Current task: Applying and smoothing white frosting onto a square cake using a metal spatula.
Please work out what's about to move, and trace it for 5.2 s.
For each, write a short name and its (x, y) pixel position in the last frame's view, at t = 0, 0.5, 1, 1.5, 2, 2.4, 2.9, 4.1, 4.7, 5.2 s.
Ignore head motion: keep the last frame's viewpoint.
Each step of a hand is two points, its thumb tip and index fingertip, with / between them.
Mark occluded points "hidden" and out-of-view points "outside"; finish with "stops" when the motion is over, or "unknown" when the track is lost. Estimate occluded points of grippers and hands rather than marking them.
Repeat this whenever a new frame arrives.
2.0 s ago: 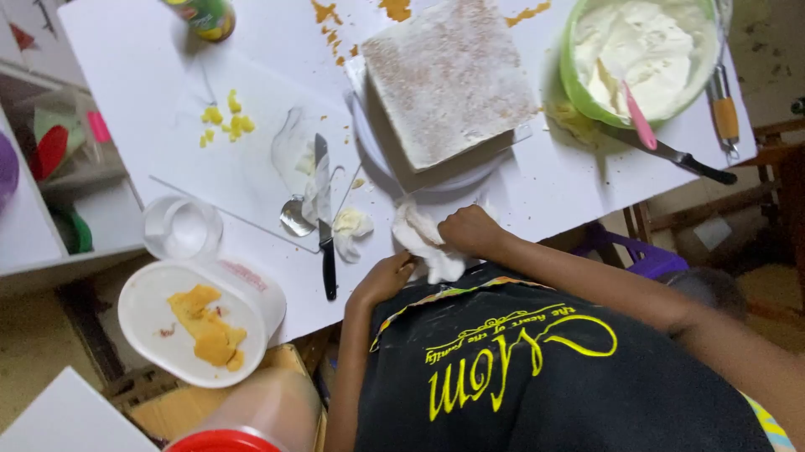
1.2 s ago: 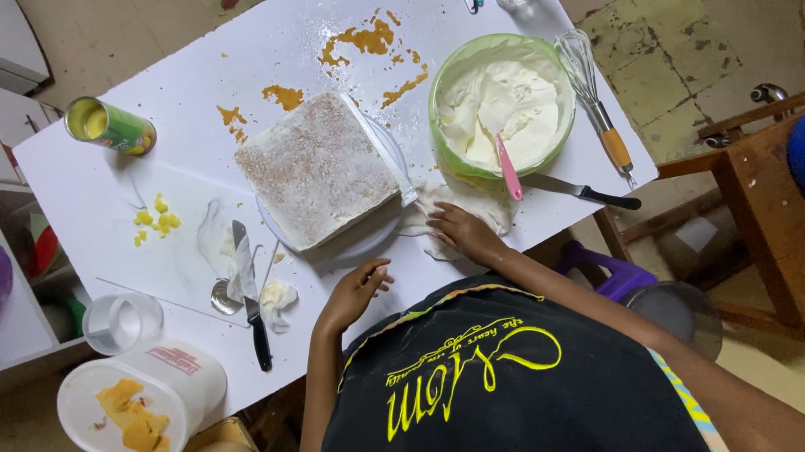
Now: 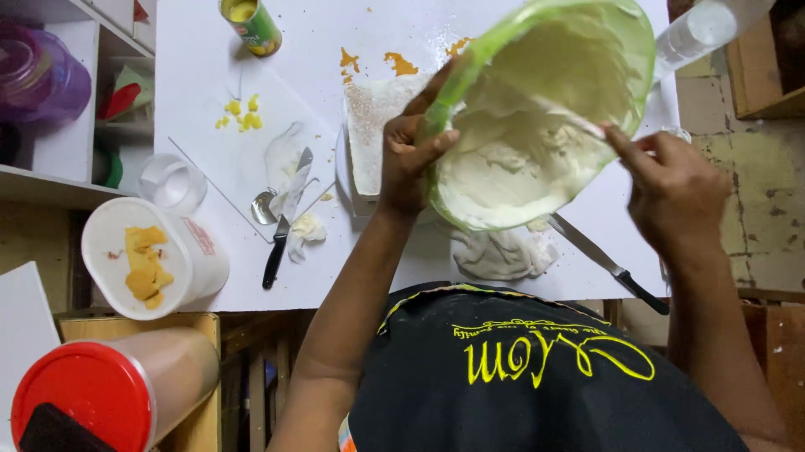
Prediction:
green bowl of frosting: (538, 116) (341, 69) (284, 82) (272, 117) (257, 143) (272, 144) (572, 134) (598, 140) stops
pink silicone spatula: (576, 119) (436, 139) (404, 168) (451, 136) (447, 152) (425, 140) (631, 158) stops
metal icing spatula with black handle: (610, 265) (610, 265) (610, 265) (610, 265) (610, 265) (610, 265) (610, 265) (540, 244) (514, 228) (580, 301)
white cloth: (503, 251) (503, 251) (503, 251) (503, 251) (503, 251) (503, 251) (503, 251) (524, 214) (530, 220) (540, 217)
left hand: (455, 144)/(442, 168) (293, 125)/(272, 65) (268, 141)/(212, 93) (235, 159)/(180, 111) (214, 188)/(165, 149) (190, 207)/(185, 166) (477, 151)/(480, 132) (495, 240)/(488, 240) (538, 251)/(541, 243) (523, 236)/(523, 225)
right hand: (632, 154)/(608, 136) (476, 143)/(446, 127) (443, 197)/(413, 165) (475, 170)/(470, 144) (472, 190)/(468, 168) (491, 181)/(480, 149) (658, 242)/(656, 233) (566, 256)/(556, 260) (545, 262)/(564, 234) (614, 318)/(601, 305)

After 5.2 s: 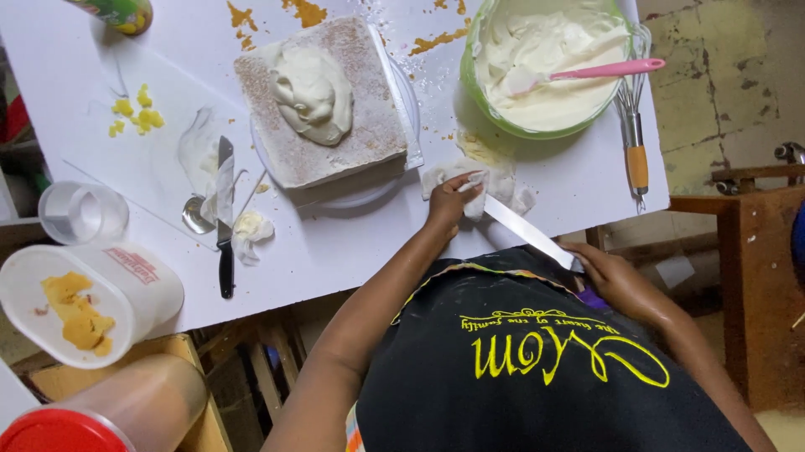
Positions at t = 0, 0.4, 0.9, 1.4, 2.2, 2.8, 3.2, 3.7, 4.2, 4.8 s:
metal icing spatula with black handle: (547, 246) (575, 168) (343, 122) (344, 129) (354, 164) (365, 137) (343, 157) (350, 168) (368, 121) (403, 107)
white cloth: (478, 190) (377, 286) stops
square cake on a turntable: (322, 103) (322, 103) (312, 129) (311, 124) (316, 132) (323, 123) (319, 118) (312, 127) (316, 127) (314, 111)
left hand: (480, 188)/(479, 175) (410, 216)/(414, 213) (300, 210)/(296, 198) (331, 215)/(324, 206) (284, 215)/(309, 207) (333, 213)/(343, 208) (335, 211)/(349, 208) (336, 217)/(349, 213) (336, 216)/(351, 211) (322, 214)/(322, 212)
right hand: (581, 262)/(567, 249) (581, 213)/(562, 191) (379, 165)/(353, 137) (380, 167)/(360, 143) (378, 199)/(362, 173) (406, 182)/(382, 156) (380, 197)/(362, 172) (413, 198)/(376, 177) (406, 170)/(386, 147) (436, 160)/(424, 133)

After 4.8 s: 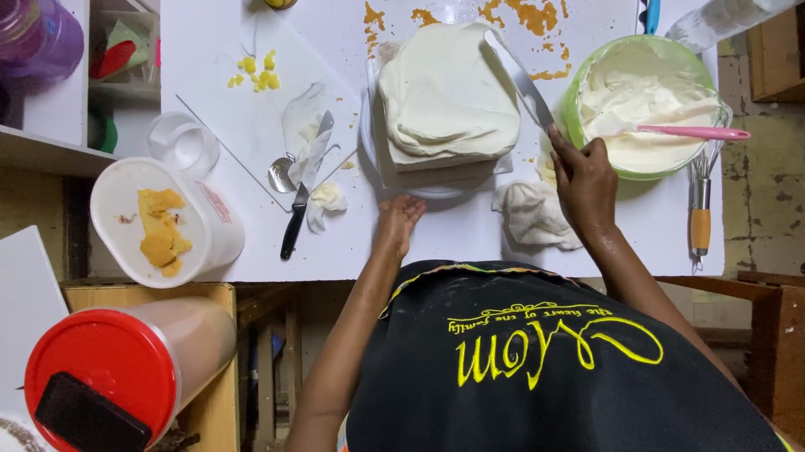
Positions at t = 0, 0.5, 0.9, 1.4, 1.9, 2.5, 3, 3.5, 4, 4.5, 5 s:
metal icing spatula with black handle: (536, 105) (502, 122) (494, 123) (468, 163) (483, 139) (521, 109) (474, 148) (476, 151) (495, 155) (524, 129) (527, 126)
square cake on a turntable: (447, 95) (443, 102) (438, 98) (439, 100) (439, 103) (439, 110) (442, 108) (443, 107) (442, 108) (451, 104) (446, 100)
left hand: (405, 197)/(401, 197) (440, 208)/(441, 208) (412, 201)/(415, 201) (422, 202)/(425, 202) (417, 202)/(425, 202) (408, 199)/(403, 200) (439, 209)/(448, 209) (433, 208)/(437, 206) (449, 216)/(454, 216) (417, 204)/(416, 198) (413, 199)/(410, 196)
right hand: (553, 158)/(549, 132) (524, 170)/(516, 144) (513, 173)/(510, 150) (511, 193)/(496, 168) (519, 179)/(506, 154) (538, 162)/(534, 135) (501, 191)/(489, 162) (512, 186)/(496, 162) (535, 197)/(527, 173) (543, 184)/(543, 162) (547, 182)/(544, 156)

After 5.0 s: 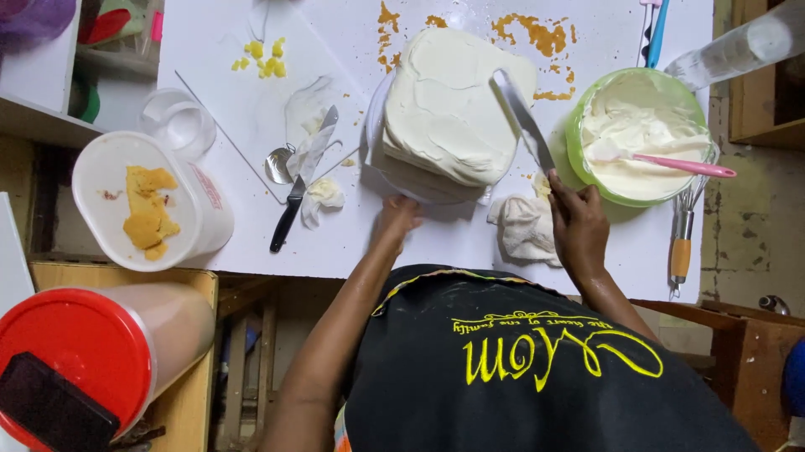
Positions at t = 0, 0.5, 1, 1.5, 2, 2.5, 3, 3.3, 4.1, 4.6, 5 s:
metal icing spatula with black handle: (536, 142) (492, 144) (596, 129) (737, 187) (710, 194) (628, 226) (669, 261) (618, 172) (403, 100) (383, 89) (628, 7)
square cake on a turntable: (455, 107) (454, 101) (457, 106) (464, 108) (464, 108) (464, 108) (452, 110) (450, 118) (428, 114) (433, 116) (453, 110)
left hand: (412, 202)/(408, 198) (419, 204)/(420, 203) (412, 213)/(413, 203) (416, 224)/(406, 222) (600, 192)/(573, 177) (572, 202)/(561, 188) (458, 214)/(456, 203) (407, 197)/(411, 193) (381, 179)/(406, 186) (375, 180)/(398, 183) (458, 235)/(470, 237)
right hand: (549, 198)/(549, 173) (509, 201)/(510, 179) (600, 180)/(606, 155) (772, 203)/(747, 191) (727, 192)/(742, 210) (643, 246)/(629, 254) (692, 291)/(676, 297) (661, 178)/(649, 174) (422, 72)/(408, 76) (402, 73)/(388, 71) (652, 63)/(643, 63)

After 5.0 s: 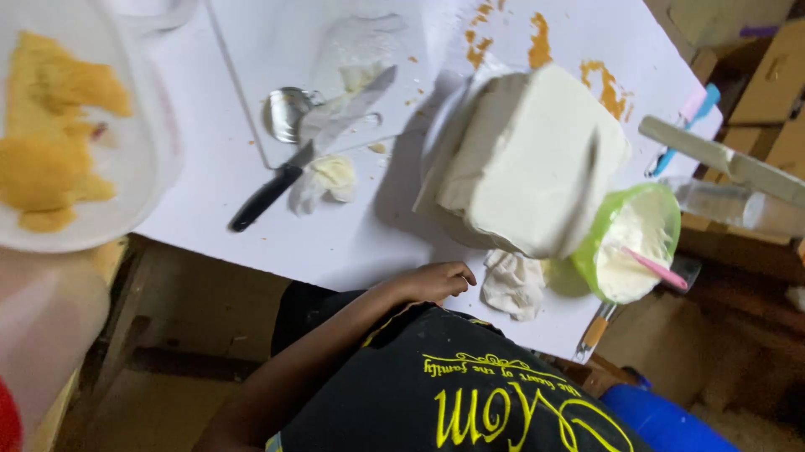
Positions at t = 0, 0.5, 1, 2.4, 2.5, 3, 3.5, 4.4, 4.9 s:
metal icing spatula with black handle: (748, 169) (683, 295) (624, 292) (605, 346) (613, 354) (655, 325) (587, 116) (517, 126) (528, 60)
left hand: (464, 281)/(467, 281) (603, 282)/(567, 251) (597, 285)/(569, 243) (585, 287)/(580, 249) (581, 285)/(577, 252) (461, 258)/(463, 247) (425, 205)/(436, 200) (431, 214)/(449, 218) (425, 210)/(444, 215)
right hand: (738, 233)/(726, 224) (704, 311)/(692, 305) (632, 307)/(623, 301) (610, 372)/(603, 360) (619, 384)/(612, 372) (678, 354)/(666, 339) (675, 123)/(640, 92) (579, 141)/(541, 113) (582, 75)/(558, 49)

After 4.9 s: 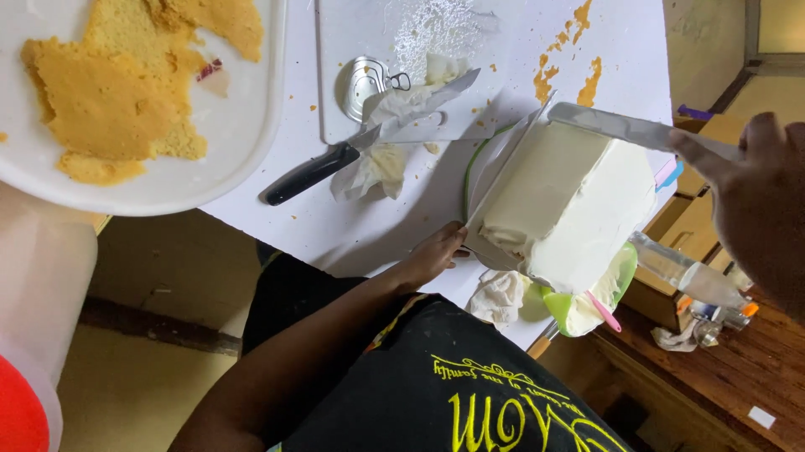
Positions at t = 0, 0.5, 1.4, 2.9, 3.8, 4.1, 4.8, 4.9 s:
metal icing spatula with black handle: (648, 134) (586, 217) (609, 203) (631, 177) (640, 182) (744, 212) (620, 381) (609, 376)
square cake on a turntable: (570, 203) (569, 204) (582, 195) (574, 196) (581, 203) (590, 207) stops
left hand: (462, 228)/(471, 234) (454, 210)/(470, 215) (474, 208)/(475, 200) (466, 215)/(468, 207) (485, 208)/(478, 205) (437, 247)/(441, 241) (582, 333)/(560, 303) (581, 335)/(558, 302)
right hand: (701, 170)/(683, 136) (651, 253)/(618, 216) (668, 239)/(638, 201) (677, 205)/(655, 173) (667, 240)/(661, 209) (695, 280)/(692, 272) (627, 390)/(622, 389) (617, 393)/(611, 389)

